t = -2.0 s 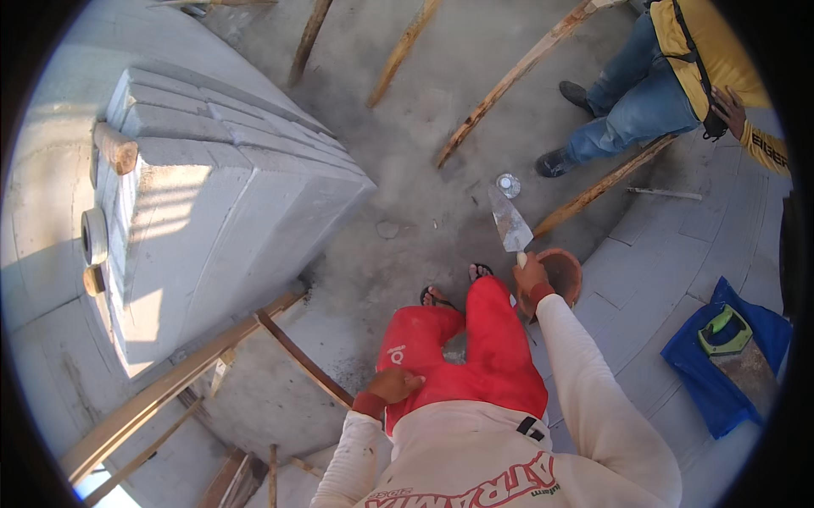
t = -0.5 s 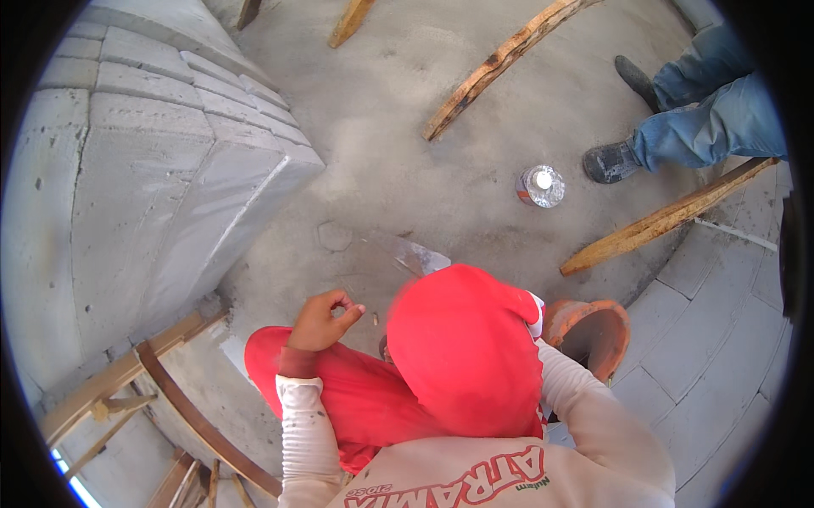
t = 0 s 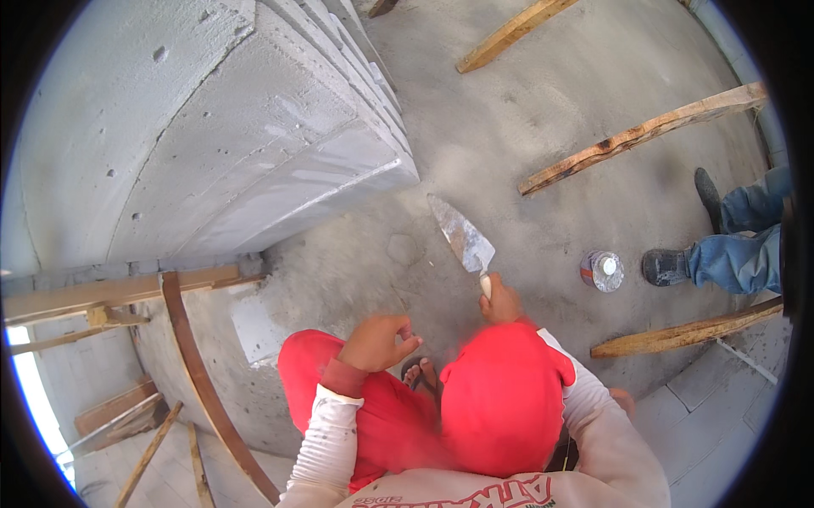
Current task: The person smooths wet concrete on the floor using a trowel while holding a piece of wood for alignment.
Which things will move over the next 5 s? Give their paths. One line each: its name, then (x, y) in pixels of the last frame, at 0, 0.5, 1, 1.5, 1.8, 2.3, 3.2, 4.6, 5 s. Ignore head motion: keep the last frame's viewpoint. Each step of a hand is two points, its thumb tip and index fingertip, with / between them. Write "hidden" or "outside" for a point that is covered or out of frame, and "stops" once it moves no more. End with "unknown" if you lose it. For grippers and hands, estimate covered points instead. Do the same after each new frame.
steel trowel with wooden handle: (468, 245) (481, 152) (509, 181) (434, 219) (433, 223) (416, 264) (420, 225) (366, 285) (317, 228)
left hand: (419, 341)/(403, 340) (406, 362)/(395, 359) (403, 365)/(392, 361) (379, 372)/(369, 369) (335, 381)/(325, 372) (221, 485)/(208, 478) (237, 420)/(222, 420) (239, 412)/(228, 412) (233, 410)/(215, 395)
right hand: (484, 302)/(493, 283) (511, 190)/(513, 174) (520, 231)/(529, 216) (471, 257)/(467, 236) (471, 263)/(464, 244) (461, 284)/(450, 270) (454, 270)/(450, 251) (402, 309)/(398, 291) (357, 231)/(351, 217)

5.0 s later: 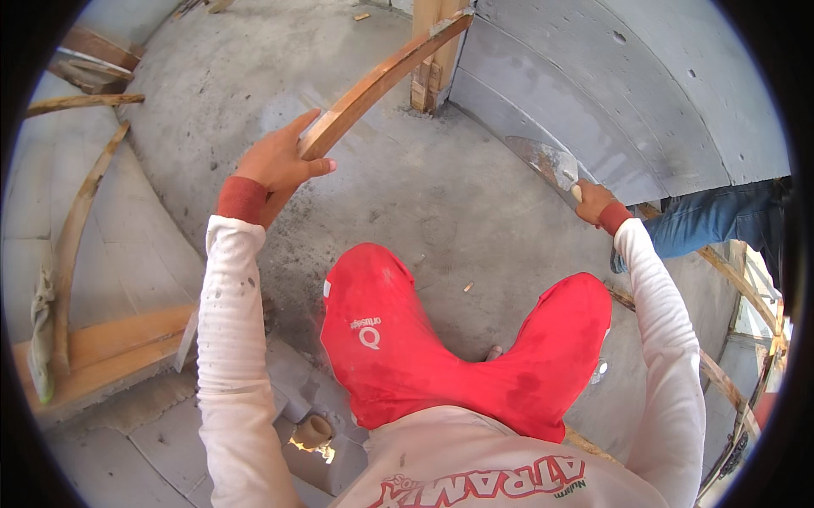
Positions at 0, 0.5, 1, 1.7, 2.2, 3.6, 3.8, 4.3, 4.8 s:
steel trowel with wooden handle: (553, 165) (510, 210) (454, 168) (473, 165) (444, 123) (474, 144) (479, 149) (421, 176) (386, 171)
left hand: (325, 158)/(317, 120) (357, 140)/(356, 96) (366, 124)/(377, 93) (365, 123)/(378, 87) (372, 123)/(381, 93) (366, 123)/(381, 90) (376, 120)/(390, 89) (370, 120)/(381, 94) (373, 118)/(383, 93)
right hand: (579, 204)/(576, 191) (484, 240)/(489, 241) (445, 202)/(454, 199) (475, 206)/(484, 193) (457, 158)/(457, 146) (487, 184)/(493, 170) (485, 190)/(491, 178) (429, 214)/(438, 201) (372, 202)/(379, 201)

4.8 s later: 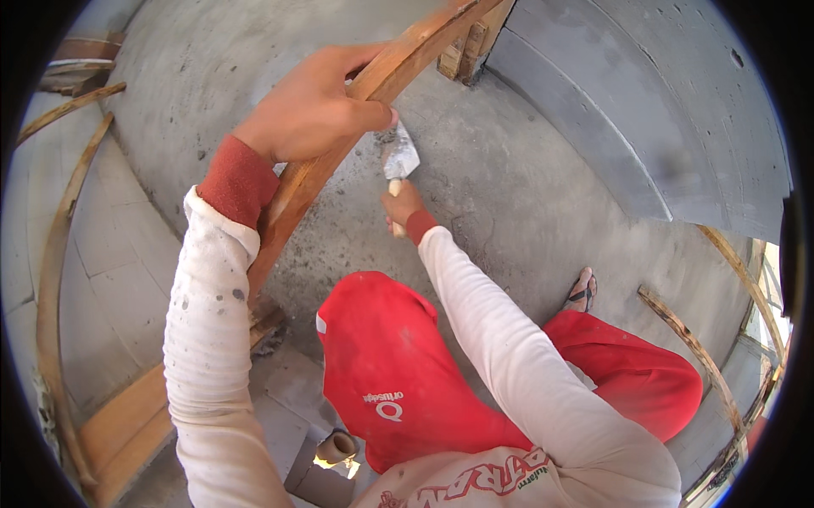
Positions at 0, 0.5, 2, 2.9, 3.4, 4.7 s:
steel trowel with wooden handle: (398, 154) (549, 234) (504, 197) (596, 275) (429, 212) (452, 175)
left hand: (390, 116)/(401, 68) (385, 113)/(394, 69) (365, 119)/(377, 63) (328, 138)/(341, 90) (338, 135)/(354, 95) (363, 123)/(370, 78)
right hand: (383, 194)/(392, 191) (506, 257)/(514, 260) (476, 235)/(481, 234) (566, 282)/(564, 286) (418, 260)/(428, 251) (434, 222)/(440, 220)

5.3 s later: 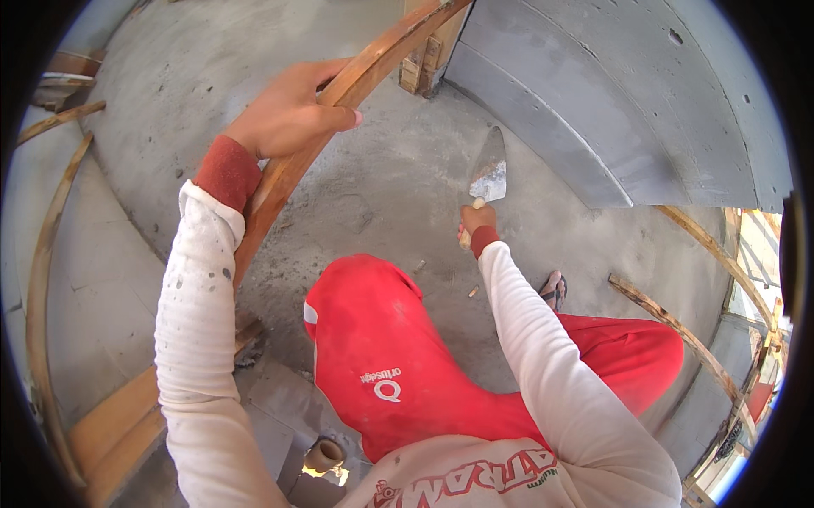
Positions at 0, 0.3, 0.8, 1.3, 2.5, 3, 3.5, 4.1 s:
steel trowel with wooden handle: (488, 177) (365, 178) (449, 201) (457, 221) (467, 205) (395, 206) (456, 281) (456, 153)
left hand: (354, 118)/(359, 83) (364, 114)/(367, 86) (375, 114)/(377, 77) (353, 116)/(357, 85) (371, 108)/(378, 79) (366, 112)/(371, 89) (349, 119)/(351, 95) (381, 114)/(391, 79)
right hand: (460, 207)/(462, 211) (363, 224)/(373, 217) (440, 239)/(448, 237) (446, 262)/(451, 260) (451, 248)/(459, 247) (388, 255)/(400, 244) (434, 307)/(440, 303) (470, 202)/(472, 177)

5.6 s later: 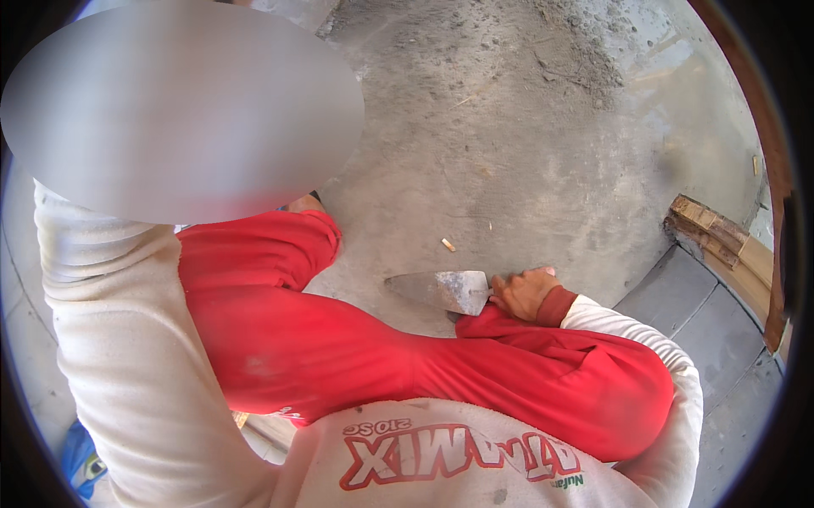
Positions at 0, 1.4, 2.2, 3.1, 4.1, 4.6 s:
steel trowel with wooden handle: (452, 291) (590, 80) (551, 100) (527, 55) (367, 95) (474, 36)
right hand: (498, 299)/(508, 285) (628, 121)/(638, 139) (583, 138)/(594, 153) (561, 89)/(570, 110) (408, 108)/(428, 120) (480, 68)/(482, 81)

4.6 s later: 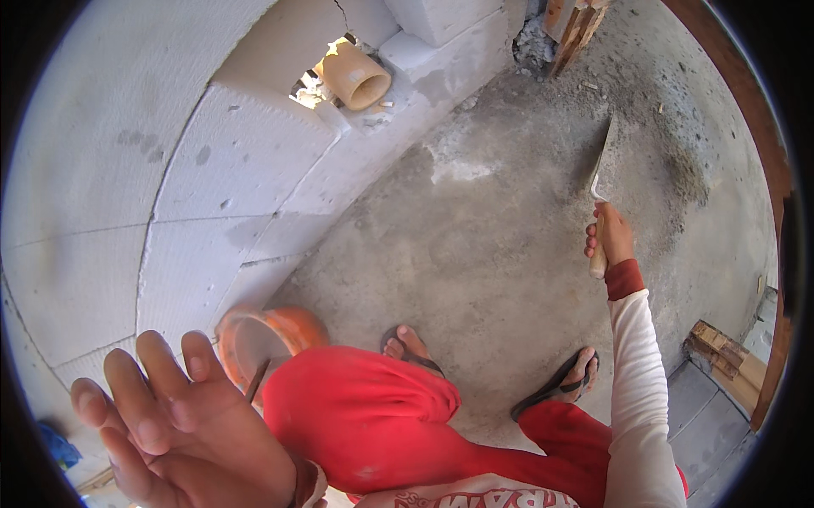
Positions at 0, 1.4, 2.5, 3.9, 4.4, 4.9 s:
steel trowel with wooden handle: (599, 169) (424, 147) (491, 162) (408, 305) (473, 204) (417, 239)
left hand: (116, 446)/(105, 415) (113, 448)/(105, 435) (245, 347)/(255, 342) (244, 292)/(244, 267) (171, 265)/(173, 235) (154, 289)/(147, 251)
right hand: (596, 201)/(593, 212) (399, 186)/(410, 181) (465, 199)/(470, 200) (448, 322)/(459, 306) (500, 259)/(517, 248) (450, 269)/(466, 249)

